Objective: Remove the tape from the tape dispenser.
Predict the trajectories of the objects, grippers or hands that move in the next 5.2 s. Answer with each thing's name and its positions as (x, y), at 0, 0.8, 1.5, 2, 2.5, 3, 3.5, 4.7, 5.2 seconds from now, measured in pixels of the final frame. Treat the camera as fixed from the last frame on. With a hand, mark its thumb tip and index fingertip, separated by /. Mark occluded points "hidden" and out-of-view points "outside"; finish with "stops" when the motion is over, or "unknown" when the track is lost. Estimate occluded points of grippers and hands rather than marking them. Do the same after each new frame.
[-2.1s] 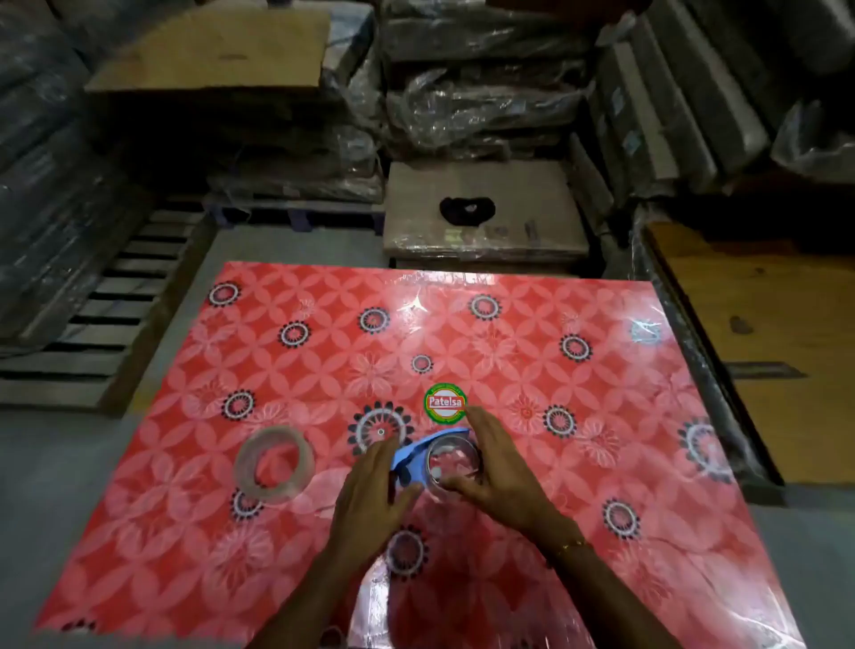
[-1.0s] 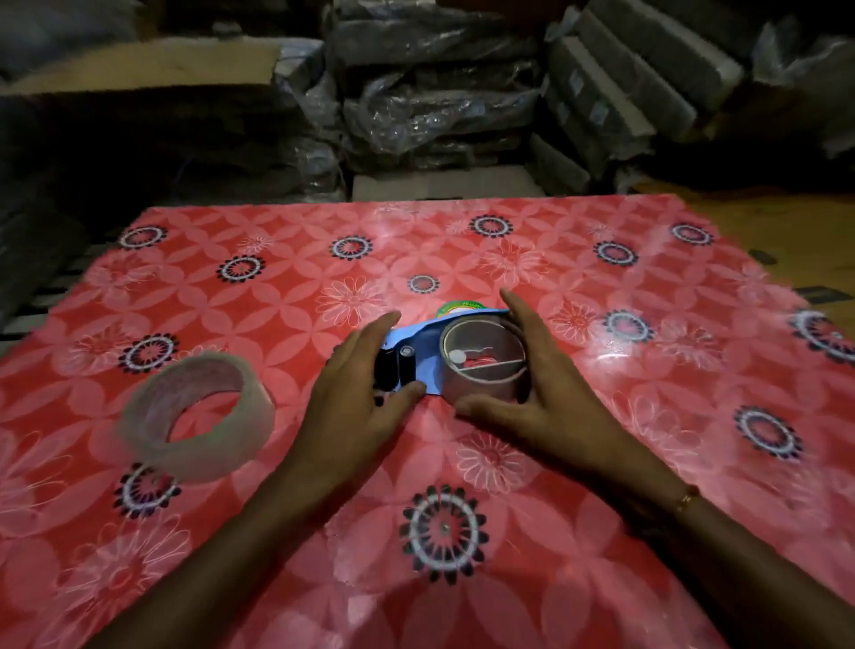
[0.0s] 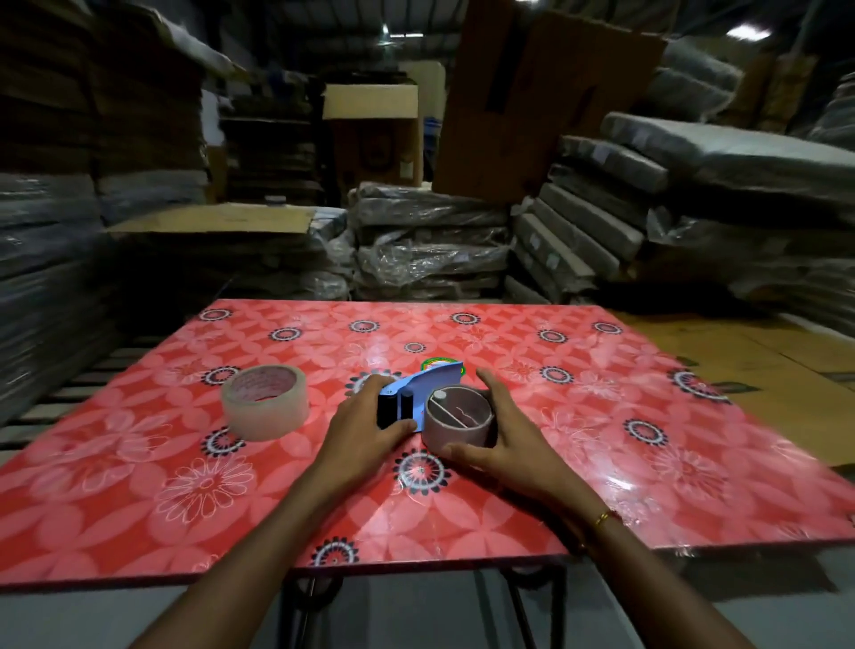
blue tape dispenser: (423, 399) (414, 391) (410, 393) (418, 393) (422, 388) (441, 400) (431, 403) (406, 371) (406, 371)
thin, nearly empty tape roll: (458, 420) (449, 399) (487, 368) (504, 366) (495, 370) (508, 367) (499, 370) (463, 385) (435, 407)
left hand: (417, 425)/(406, 392) (403, 417)/(404, 365) (402, 410)/(400, 364) (409, 408)/(392, 373) (414, 415)/(387, 364) (427, 451)/(433, 401) (430, 432)/(410, 371) (440, 416)/(428, 360) (440, 458)/(421, 377)
right hand: (443, 454)/(471, 363) (433, 433)/(457, 361) (470, 398)/(504, 345) (495, 377)/(520, 347) (483, 390)/(517, 344) (494, 385)/(524, 347) (483, 392)/(525, 345) (457, 413)/(498, 346) (436, 425)/(453, 374)

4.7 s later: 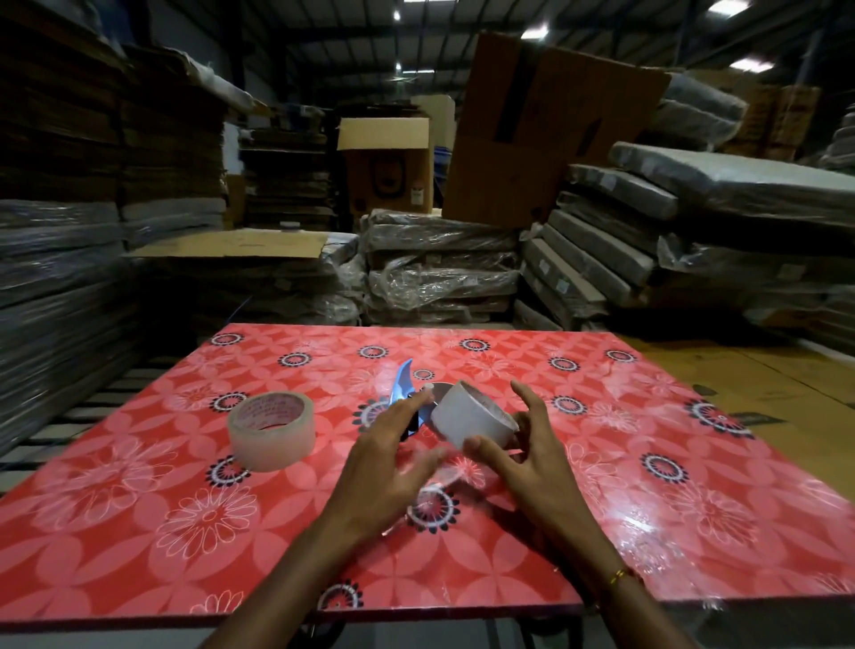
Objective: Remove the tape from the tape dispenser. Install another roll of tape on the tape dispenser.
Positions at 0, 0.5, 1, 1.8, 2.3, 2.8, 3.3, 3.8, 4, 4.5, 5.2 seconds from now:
thin, nearly empty tape roll: (473, 418) (445, 441) (434, 443) (433, 437) (443, 441) (452, 449) (461, 448) (586, 437) (602, 440) stops
left hand: (449, 449)/(437, 390) (449, 493)/(430, 407) (441, 495)/(424, 403) (405, 428)/(428, 426) (418, 430)/(426, 409) (453, 494)/(437, 406) (452, 492)/(438, 418) (435, 477)/(441, 467) (434, 474)/(442, 467) (430, 471)/(439, 467) (304, 448)/(223, 377)
right hand: (467, 446)/(509, 376) (445, 459)/(463, 406) (428, 477)/(456, 400) (427, 492)/(465, 398) (432, 486)/(470, 392) (442, 466)/(492, 388) (444, 471)/(494, 393) (567, 442)/(617, 395) (584, 446)/(631, 400) (530, 435)/(537, 413) (427, 471)/(423, 458)

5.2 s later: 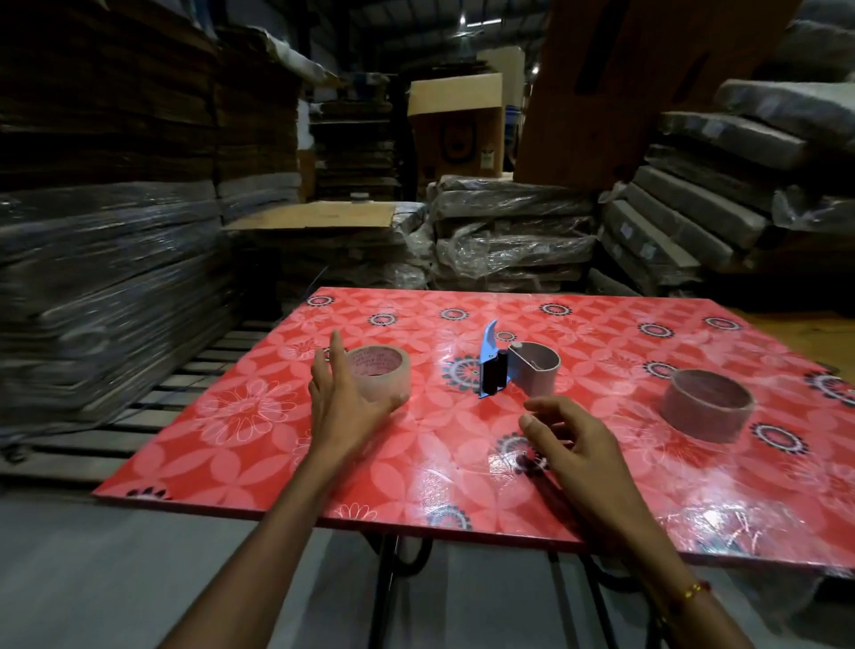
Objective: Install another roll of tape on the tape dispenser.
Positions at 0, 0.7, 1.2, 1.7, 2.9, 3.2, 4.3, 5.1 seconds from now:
full roll of clear tape: (375, 376) (480, 392) (522, 397) (531, 415) (532, 413) (523, 413) (518, 409) (532, 416)
left hand: (406, 395)/(335, 328) (501, 419)/(435, 340) (536, 411)/(494, 352) (541, 455)/(518, 381) (542, 439)/(504, 364) (535, 437)/(505, 371) (525, 414)/(510, 373) (510, 413)/(505, 373)
right hand: (525, 419)/(521, 408) (519, 416)/(527, 378) (527, 412)/(542, 367) (565, 387)/(553, 368) (545, 420)/(567, 374) (534, 413)/(539, 386) (538, 415)/(561, 400) (522, 425)/(555, 377)

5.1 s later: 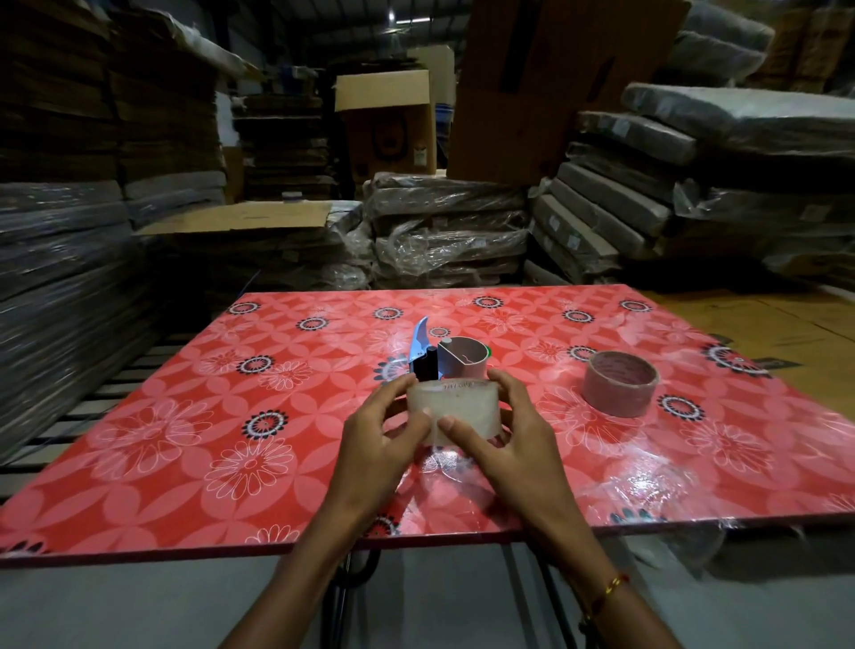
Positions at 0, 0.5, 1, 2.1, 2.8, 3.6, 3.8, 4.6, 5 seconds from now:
full roll of clear tape: (454, 412) (466, 408) (473, 407) (455, 421) (430, 399) (416, 399) (426, 400) (436, 418) (439, 427)
left hand: (430, 411)/(428, 370) (426, 406)/(439, 395) (425, 418)/(445, 390) (453, 433)/(439, 368) (432, 417)/(404, 356) (367, 366)/(451, 394) (406, 386)/(393, 350) (428, 413)/(412, 361) (428, 417)/(414, 390)
right hand: (444, 422)/(476, 370) (475, 410)/(488, 359) (512, 382)/(483, 370) (477, 407)/(480, 379) (457, 434)/(446, 415) (457, 439)/(442, 415) (451, 432)/(442, 412) (464, 416)/(457, 392) (446, 434)/(454, 385)

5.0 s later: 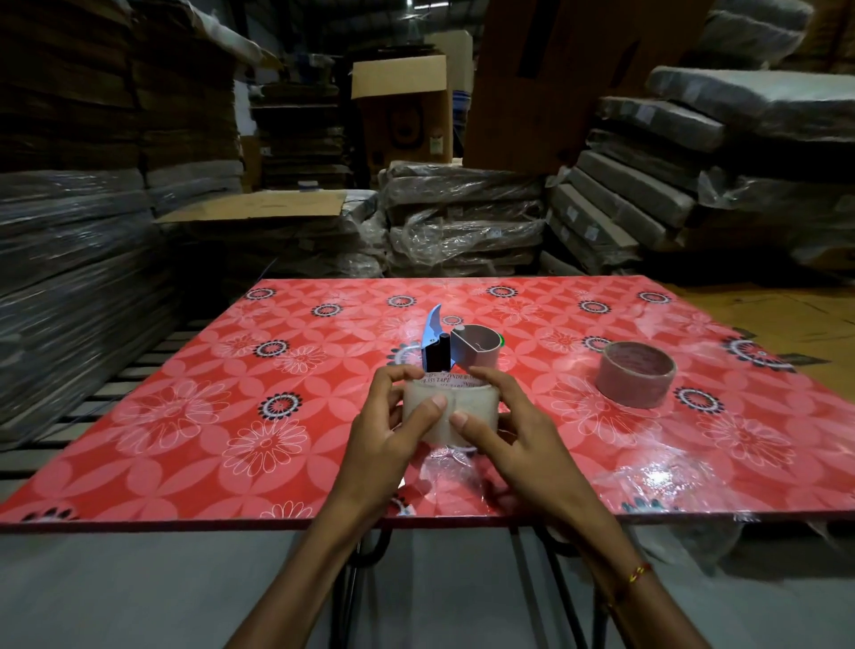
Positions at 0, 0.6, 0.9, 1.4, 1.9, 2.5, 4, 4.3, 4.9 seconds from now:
left hand: (440, 400)/(426, 374) (433, 411)/(442, 405) (424, 415)/(444, 395) (414, 410)/(440, 396) (421, 411)/(442, 381) (430, 424)/(445, 377) (449, 428)/(450, 370) (455, 433)/(454, 360) (455, 441)/(453, 357)
right hand: (457, 418)/(466, 370) (439, 435)/(458, 372) (437, 433)/(457, 377) (437, 439)/(453, 371) (440, 434)/(458, 370) (438, 442)/(466, 355) (459, 423)/(463, 366) stops

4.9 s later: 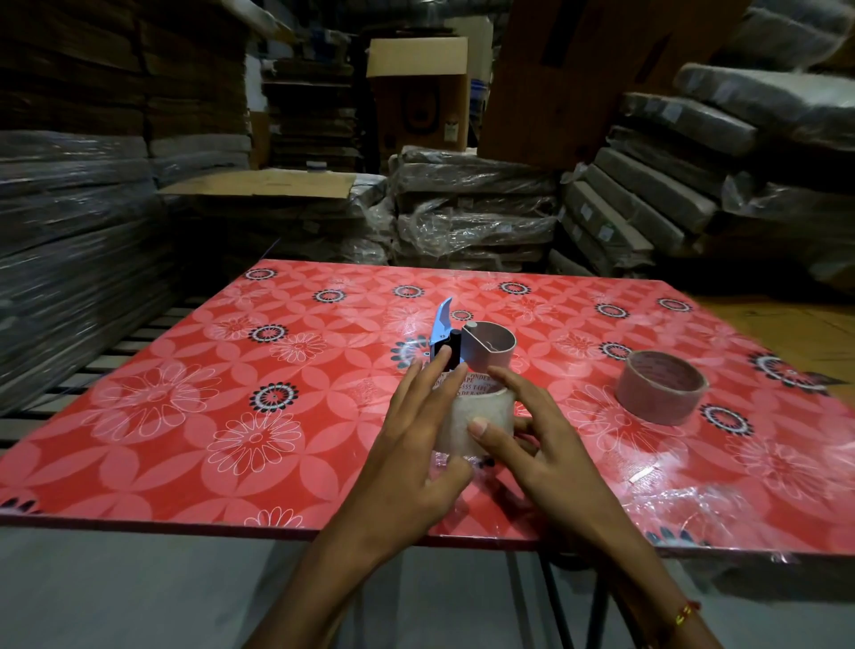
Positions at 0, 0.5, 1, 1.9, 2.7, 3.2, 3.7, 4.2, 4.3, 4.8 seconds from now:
full roll of clear tape: (470, 413) (467, 416) (468, 416) (496, 397) (506, 394) (512, 390) stops
left hand: (468, 453)/(469, 358) (459, 429)/(463, 365) (445, 413)/(462, 358) (469, 383)/(467, 392) (458, 394)/(464, 405) (468, 395)/(470, 404) (494, 379)/(481, 374) (479, 363)/(477, 378) (469, 360)/(467, 375) (492, 361)/(487, 369)
right hand: (477, 428)/(485, 366) (471, 431)/(479, 370) (468, 428)/(476, 375) (487, 412)/(516, 382) (494, 407)/(523, 377) (501, 398)/(535, 385) (518, 385)/(531, 389) (516, 390)/(528, 419) (514, 392)/(529, 421) (508, 388)/(527, 421)

